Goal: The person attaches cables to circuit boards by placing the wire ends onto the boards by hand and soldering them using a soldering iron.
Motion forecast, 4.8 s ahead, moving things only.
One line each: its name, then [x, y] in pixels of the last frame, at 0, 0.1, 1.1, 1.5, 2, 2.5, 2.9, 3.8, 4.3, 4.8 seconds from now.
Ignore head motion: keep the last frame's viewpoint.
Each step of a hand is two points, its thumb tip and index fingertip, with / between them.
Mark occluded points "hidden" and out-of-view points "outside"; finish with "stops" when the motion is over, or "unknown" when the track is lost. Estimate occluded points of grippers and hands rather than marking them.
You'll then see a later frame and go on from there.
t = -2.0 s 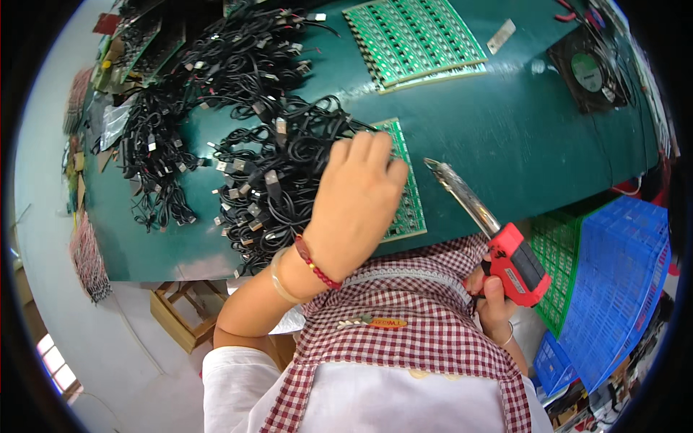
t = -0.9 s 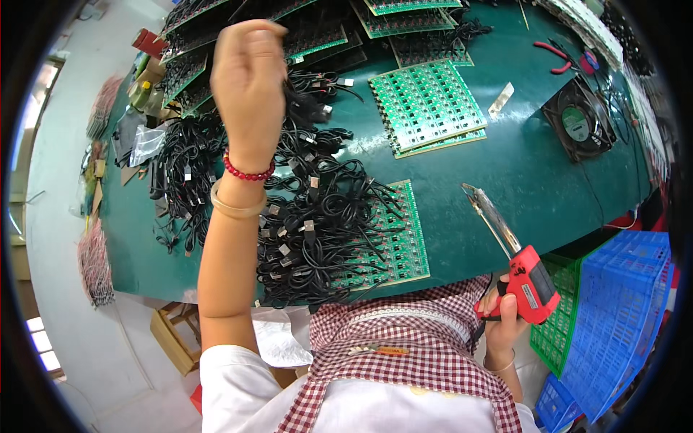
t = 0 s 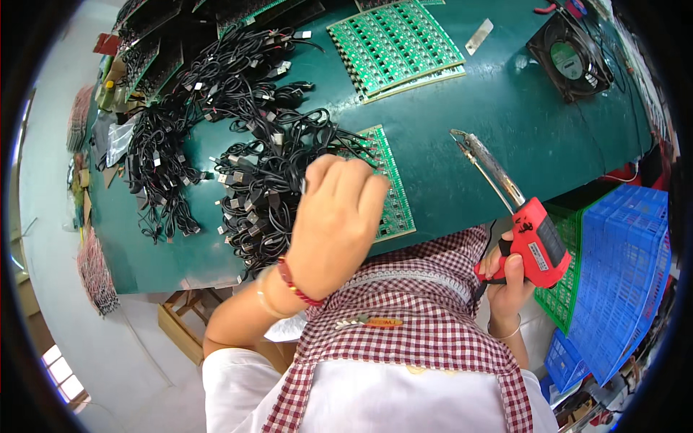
red soldering gun: [534, 229] [532, 230] [483, 252] [494, 253] [493, 255] [484, 261] [487, 262] [503, 258] [521, 244] [532, 240]
black coiled USB cable: hidden hidden hidden hidden hidden hidden hidden hidden [264, 140] [310, 175]
left hand: [373, 196]/[382, 184] [373, 197]/[379, 188] [372, 187]/[378, 183] [375, 188]/[378, 181] [376, 190]/[379, 186] [379, 187]/[379, 186] [378, 187]/[378, 184] [376, 192]/[381, 188] [275, 154]/[257, 136] [285, 162]/[277, 130]
right hand: [516, 255]/[505, 233] [513, 256]/[503, 234] [467, 280]/[464, 277] [474, 283]/[474, 259] [474, 285]/[469, 276] [470, 287]/[464, 288] [470, 288]/[463, 289] [484, 285]/[479, 263] [501, 272]/[494, 245] [515, 266]/[503, 241]

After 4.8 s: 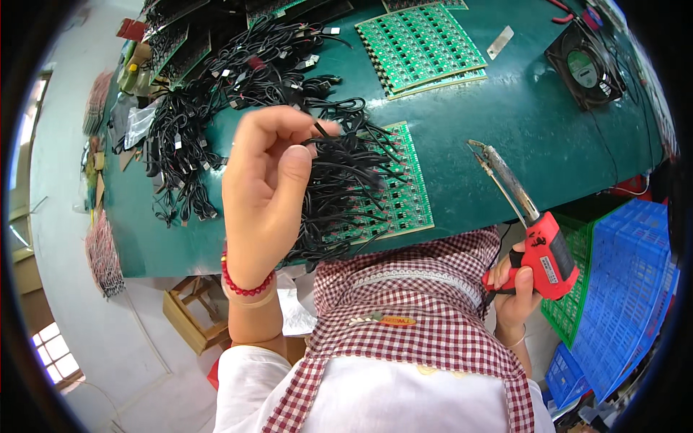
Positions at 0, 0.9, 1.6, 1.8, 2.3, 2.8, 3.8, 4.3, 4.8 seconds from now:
red soldering gun: [546, 244] [551, 237] [558, 236] [556, 238] [548, 246] [544, 248] [510, 262] stops
black coiled USB cable: [336, 162] [323, 207] [327, 181] [322, 190] [330, 193] stops
left hand: [312, 148]/[305, 116] [386, 172]/[397, 165] [358, 190]/[362, 177] [386, 191]/[387, 182] [398, 196]/[415, 182] [397, 195]/[408, 183] [396, 191]/[396, 188] unknown
right hand: [528, 268]/[517, 244] [535, 261]/[524, 240] [541, 261]/[532, 237] [537, 263]/[528, 239] [530, 272]/[520, 248] [526, 272]/[516, 249] [487, 289]/[485, 278] [483, 290]/[480, 283] [486, 293]/[486, 269]

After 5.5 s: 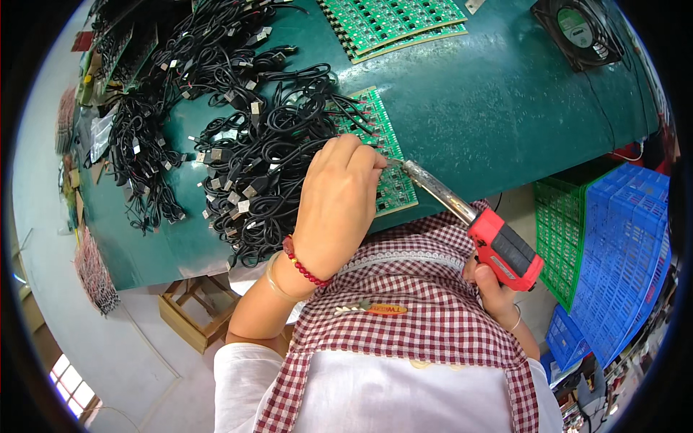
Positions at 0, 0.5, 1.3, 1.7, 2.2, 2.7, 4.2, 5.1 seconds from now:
red soldering gun: [495, 239] [506, 240] [499, 249] [501, 249] [509, 247] [528, 235] [551, 223] [543, 220]
black coiled USB cable: hidden hidden hidden hidden hidden hidden [336, 176] [357, 195]
left hand: [374, 168]/[375, 165] [374, 168]/[375, 164] [376, 174]/[380, 167] [375, 175]/[380, 169] [375, 175]/[382, 169] [377, 195]/[384, 185] [365, 159]/[397, 130] [385, 182]/[400, 169]
right hand: [476, 270]/[471, 260] [484, 273]/[481, 243] [474, 279]/[472, 256] [477, 279]/[474, 267] [485, 276]/[482, 244] [507, 266]/[500, 235] [530, 251]/[518, 220] [521, 251]/[507, 219]

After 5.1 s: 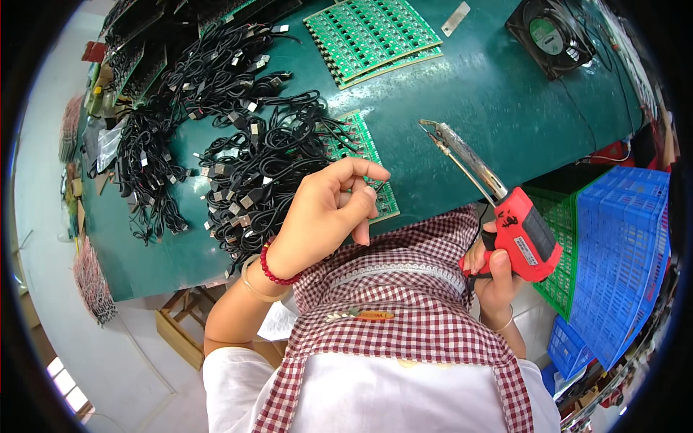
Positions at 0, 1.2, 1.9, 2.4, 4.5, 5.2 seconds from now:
red soldering gun: [521, 221] [517, 220] [452, 174] [449, 177] [499, 253] [491, 259]
black coiled USB cable: [344, 206] [346, 220] [368, 232] [362, 241] [319, 180] [314, 170]
left hand: [368, 193]/[382, 182] [375, 205]/[387, 186] [383, 230]/[391, 220] [386, 235]/[386, 232] [363, 186]/[360, 186] [368, 181]/[362, 179]
right hand: [501, 252]/[487, 224] [498, 251]/[483, 223] [406, 231]/[420, 187] [408, 239]/[416, 196] [476, 282]/[475, 255] [470, 289]/[470, 262]

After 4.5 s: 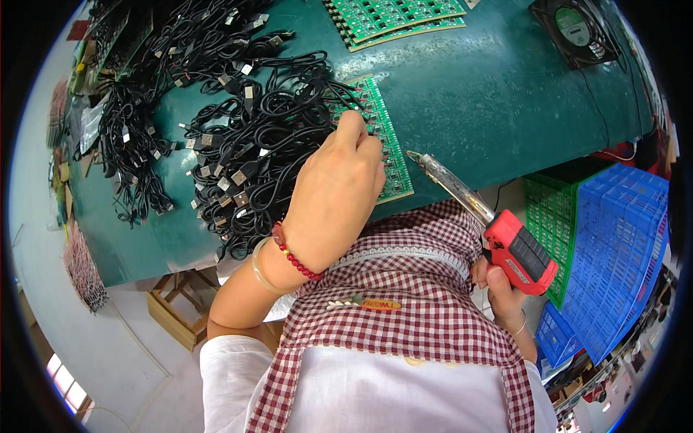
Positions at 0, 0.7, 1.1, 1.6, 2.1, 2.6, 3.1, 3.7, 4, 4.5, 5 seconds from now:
red soldering gun: [511, 241] [501, 246] [494, 244] [504, 247] [492, 249] [501, 249] [508, 243] [537, 228] [549, 221] [557, 222] [559, 206]
black coiled USB cable: [321, 152] [316, 141] [316, 140] [316, 138] [315, 139] [317, 138] [286, 171] [286, 171] hidden hidden hidden
black coiled USB cable: hidden hidden hidden hidden hidden hidden hidden hidden hidden [271, 68] [239, 126]
left hand: [372, 160]/[368, 160] [377, 155]/[371, 152] [377, 163]/[374, 157] [376, 160]/[373, 156] [377, 158]/[372, 153] [375, 159]/[370, 154] [368, 189]/[371, 173] [219, 5]/[222, 3] [174, 56]/[184, 45] [271, 57]/[266, 52] [261, 88]/[252, 86]
right hand: [486, 271]/[484, 241] [478, 277]/[478, 248] [469, 275]/[468, 260] [480, 275]/[479, 246] [466, 278]/[465, 268] [477, 277]/[475, 248] [487, 273]/[479, 256] [518, 256]/[509, 227] [529, 244]/[521, 220] [536, 246]/[527, 217] [538, 237]/[524, 204]

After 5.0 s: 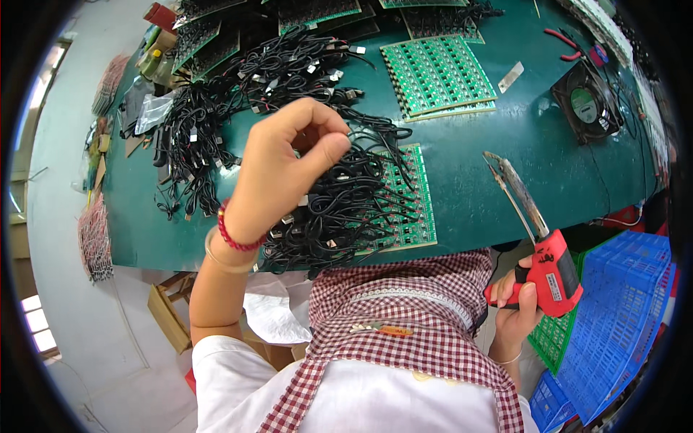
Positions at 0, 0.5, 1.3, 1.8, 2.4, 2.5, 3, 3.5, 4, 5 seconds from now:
red soldering gun: [552, 260] [550, 265] [546, 263] [544, 266] [539, 268] [536, 268] [529, 264] [487, 214] [485, 214] [516, 293]
black coiled USB cable: [319, 162] [339, 188] [342, 201] [341, 203] [340, 204] [340, 204] [343, 209] [349, 232] [351, 237] [341, 225]
left hand: [342, 139]/[335, 135] [401, 199]/[423, 185] [406, 226]/[427, 215] [407, 223]/[425, 215] [406, 225]/[420, 218] [406, 224]/[419, 216] [410, 229]/[417, 221] [419, 258]/[422, 250] [420, 262]/[422, 257] [406, 226]/[408, 225]
right hand: [533, 284]/[524, 258] [530, 288]/[522, 264] [527, 285]/[517, 263] [525, 287]/[516, 265] [515, 293]/[510, 265] [512, 294]/[509, 266] [503, 291]/[500, 266] [445, 254]/[453, 235] [445, 256]/[456, 226] [499, 320]/[494, 293]

